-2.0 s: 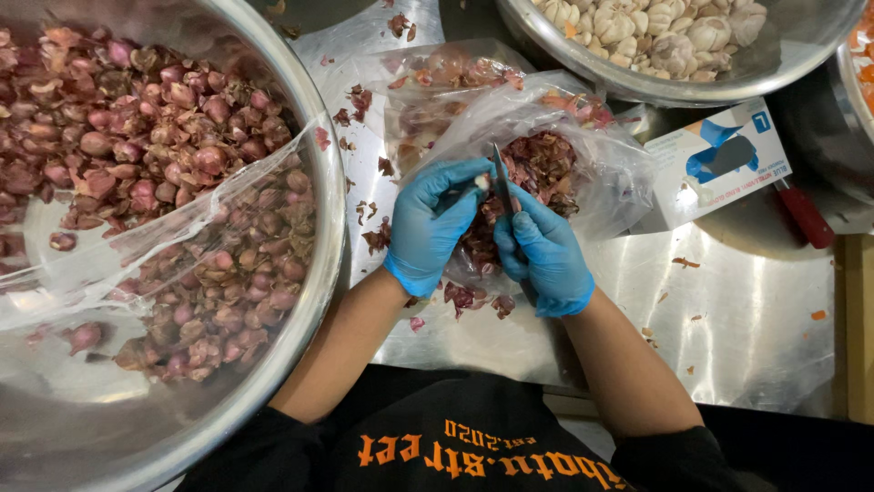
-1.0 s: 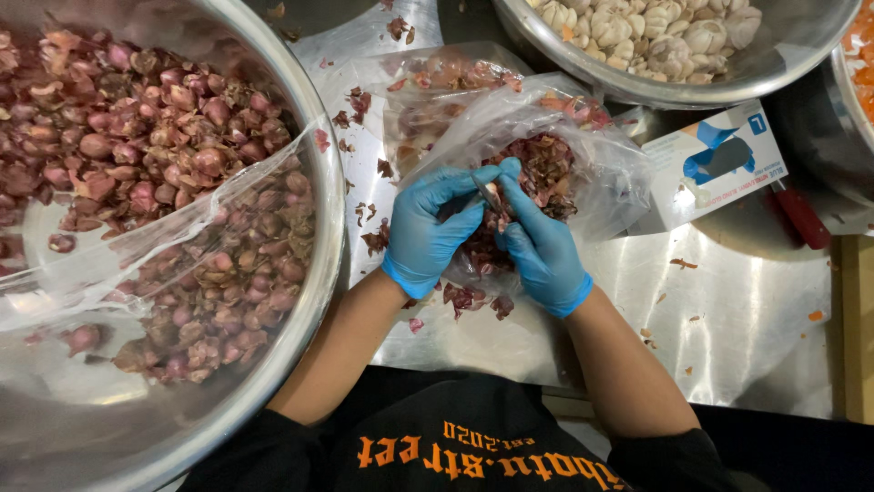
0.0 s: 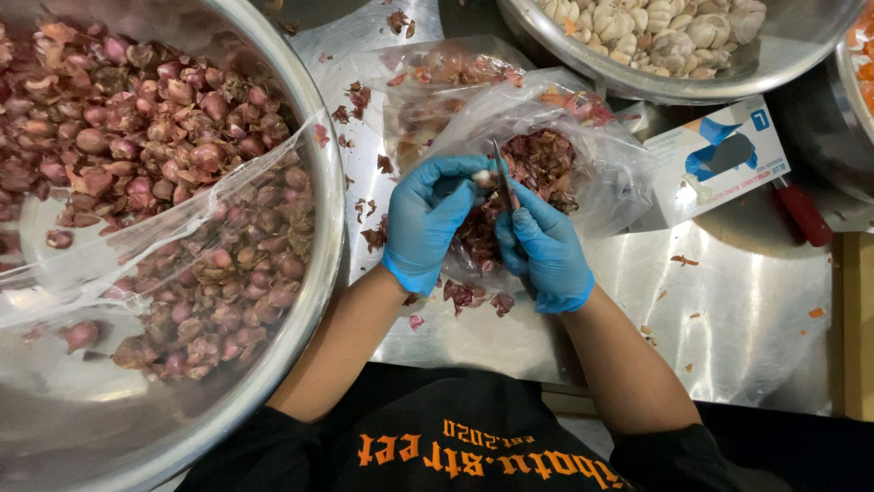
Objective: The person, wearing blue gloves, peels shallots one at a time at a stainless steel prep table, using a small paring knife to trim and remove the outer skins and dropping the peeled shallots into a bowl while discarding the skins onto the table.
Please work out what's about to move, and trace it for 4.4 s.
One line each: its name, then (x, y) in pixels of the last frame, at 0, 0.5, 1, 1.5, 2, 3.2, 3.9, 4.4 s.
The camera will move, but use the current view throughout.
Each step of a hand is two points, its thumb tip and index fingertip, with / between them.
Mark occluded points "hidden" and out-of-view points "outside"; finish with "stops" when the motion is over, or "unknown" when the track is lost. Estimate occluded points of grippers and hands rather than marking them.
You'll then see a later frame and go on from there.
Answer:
small paring knife: (508, 195) (526, 207) (500, 215) (498, 201) hidden (520, 198) (524, 221) (504, 207)
small pale pink shallot: (483, 179) (486, 185) (486, 185) (489, 191) (482, 183) (503, 204) (501, 201) (496, 208)
left hand: (470, 187)/(476, 169) (478, 191)/(487, 169) (482, 194)/(485, 175) (481, 198)/(487, 179) (466, 177)/(488, 176) (501, 213)/(505, 191) (500, 218)/(502, 190) (501, 219)/(493, 202)
right hand: (515, 212)/(500, 178) (531, 200)/(514, 165) (504, 231)/(505, 169) (510, 224)/(507, 179) (521, 216)/(528, 159) (529, 214)/(520, 206) (531, 236)/(529, 176) (514, 233)/(508, 184)

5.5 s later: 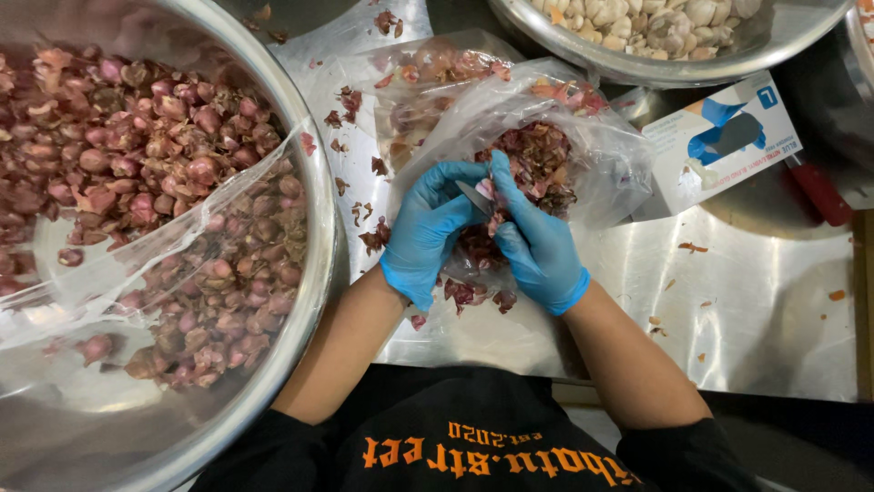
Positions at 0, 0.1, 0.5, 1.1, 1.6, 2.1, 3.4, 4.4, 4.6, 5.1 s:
small paring knife: (482, 205) (482, 206) (485, 200) (492, 200) (501, 200) (496, 203) (482, 200) (506, 200) (506, 204) (551, 173)
left hand: (474, 204)/(478, 174) (475, 206)/(480, 176) (481, 209)/(481, 191) (479, 202)/(483, 173) (483, 209)/(484, 181) (479, 202)/(484, 176) (480, 194)/(486, 170) (478, 200)/(486, 172) (488, 202)/(491, 174) (568, 294)/(580, 275)
right hand: (502, 226)/(505, 170) (500, 223)/(500, 168) (503, 224)/(498, 183) (515, 218)/(516, 157) (508, 216)/(497, 172) (512, 224)/(512, 166) (506, 221)/(512, 156) (516, 216)/(502, 175) (513, 215)/(502, 174) (552, 186)/(540, 150)

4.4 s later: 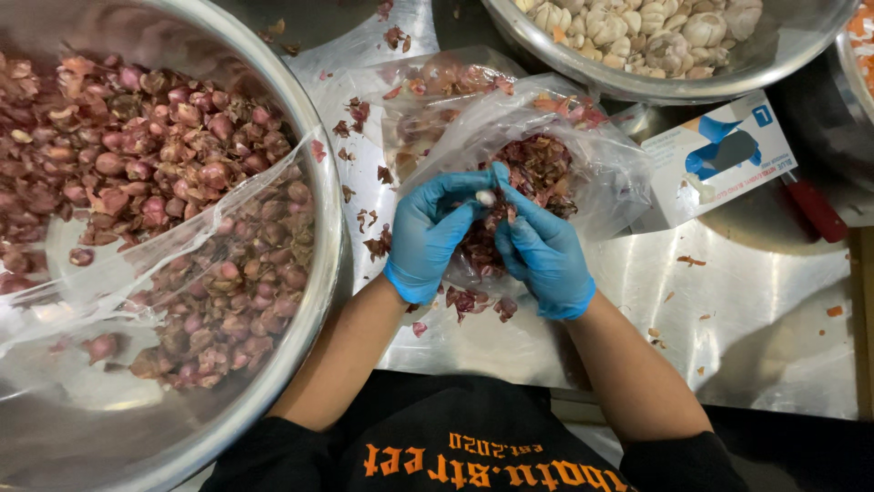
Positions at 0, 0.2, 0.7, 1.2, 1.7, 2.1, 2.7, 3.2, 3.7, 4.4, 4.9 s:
small paring knife: (503, 208) (502, 211) (547, 182) (567, 228) (564, 194) (563, 194) (577, 206) (564, 232) (558, 201) (565, 214) (515, 246)
small purple shallot: hidden hidden hidden hidden hidden hidden (482, 316) (535, 220) (511, 205) (493, 225) (510, 236)
left hand: (475, 207)/(483, 180) (485, 209)/(488, 182) (560, 298)/(571, 279) outside (436, 294)/(441, 253) (457, 311)/(427, 271) (491, 327)/(489, 284) (521, 231)/(523, 214) (475, 216)/(497, 208) (492, 211)/(501, 230) (503, 241)/(517, 238)
right hand: (512, 223)/(500, 184) (509, 223)/(500, 183) (547, 195)/(536, 161) (568, 216)/(556, 183) (566, 195)/(557, 156) (566, 199)/(552, 162) (586, 226)/(557, 182) (529, 236)/(531, 203) (525, 205)/(513, 191) (536, 225)/(529, 192) (521, 255)/(530, 212)

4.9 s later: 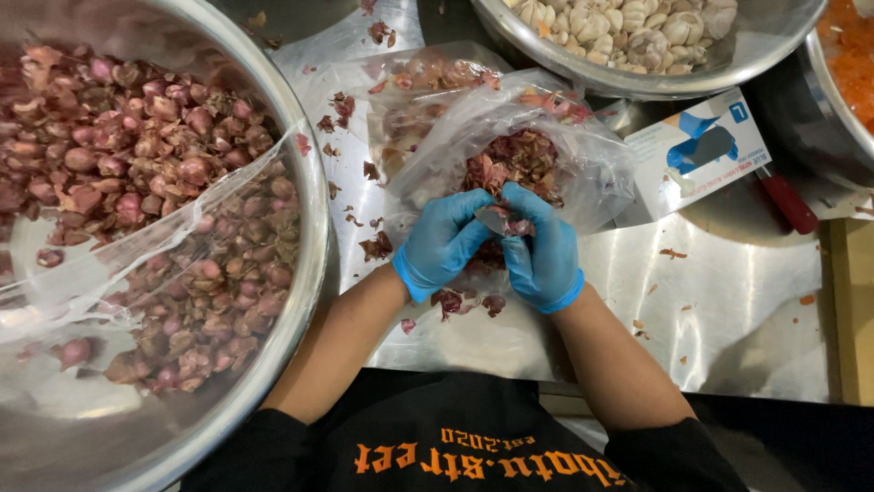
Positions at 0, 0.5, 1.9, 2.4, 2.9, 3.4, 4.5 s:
small paring knife: (503, 224) (491, 222) (516, 198) (519, 214) (495, 202) (488, 189) (530, 181)
small purple shallot: (498, 215) (490, 210) (496, 187) (490, 191) (489, 188) (482, 188) (483, 169)
left hand: (492, 218)/(505, 216) (489, 214)/(491, 222) (489, 199)/(492, 173) (485, 196)/(496, 188) (478, 194)/(490, 185) (484, 193)/(485, 186) (478, 182)/(487, 158)
right hand: (508, 232)/(515, 194) (497, 235)/(508, 199) (527, 190)/(511, 194) (535, 190)/(507, 193) (501, 222)/(504, 162) (501, 212)/(495, 165) (530, 186)/(527, 140)

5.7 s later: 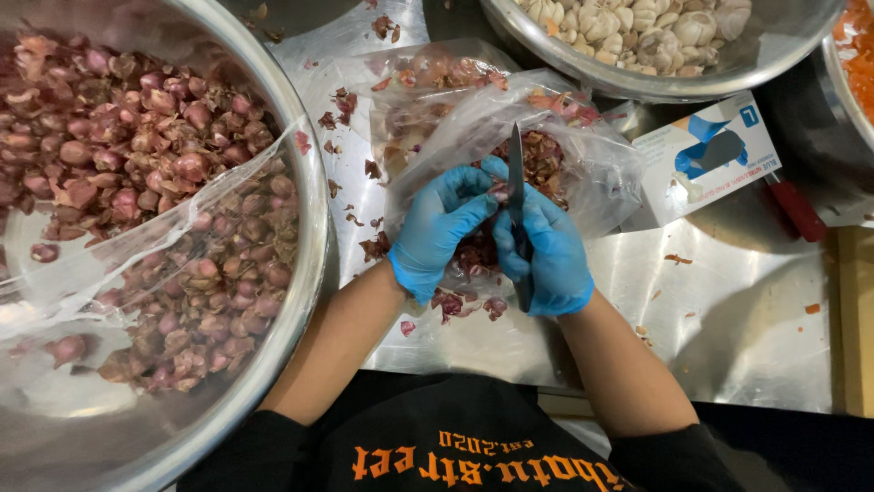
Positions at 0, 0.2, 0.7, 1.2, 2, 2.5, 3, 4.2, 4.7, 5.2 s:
small paring knife: (518, 212) (505, 205) (518, 207) (521, 211) (531, 208) (492, 212) (491, 204) (488, 203) (513, 207) (494, 204)
small purple shallot: (498, 193) (499, 196) (508, 210) (503, 211) (500, 203) (492, 197) (486, 201) (481, 199) (487, 182) (483, 177)
left hand: (489, 203)/(493, 186) (487, 204)/(490, 186) (499, 224)/(503, 201) (499, 221)/(501, 200) (498, 214)/(500, 194) (491, 210)/(486, 192) (489, 213)/(481, 200) (484, 211)/(476, 196) (475, 191)/(487, 171) (475, 182)/(485, 166)
right hand: (527, 200)/(495, 179) (511, 214)/(511, 174) (526, 223)/(514, 205) (531, 203)/(517, 206) (544, 189)/(520, 190) (497, 222)/(491, 163) (494, 223)/(488, 168) (493, 224)/(488, 166) (519, 197)/(499, 159) (499, 222)/(500, 159)

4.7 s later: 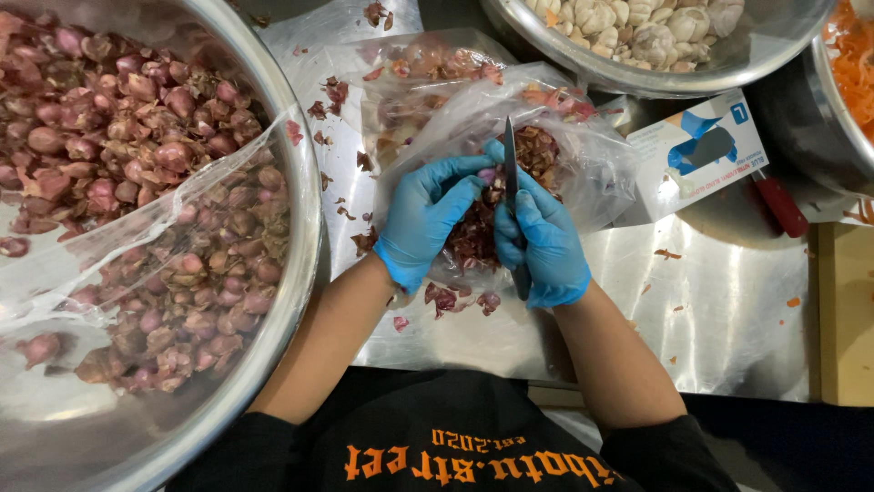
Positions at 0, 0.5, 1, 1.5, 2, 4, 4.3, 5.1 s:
small paring knife: (513, 202) (494, 199) (496, 197) (493, 200) (486, 192) (629, 209) (614, 184) (501, 187)
left hand: (475, 185)/(486, 165) (475, 176)/(485, 160) (482, 192)/(491, 168) (481, 194)/(492, 169) (483, 202)/(491, 189) unknown
right hand: (520, 192)/(499, 153) (499, 217)/(501, 153) (501, 220)/(501, 157) (505, 220)/(500, 160) (502, 218)/(498, 171) (601, 201)/(588, 200) (595, 200)/(581, 166) (519, 204)/(521, 161)

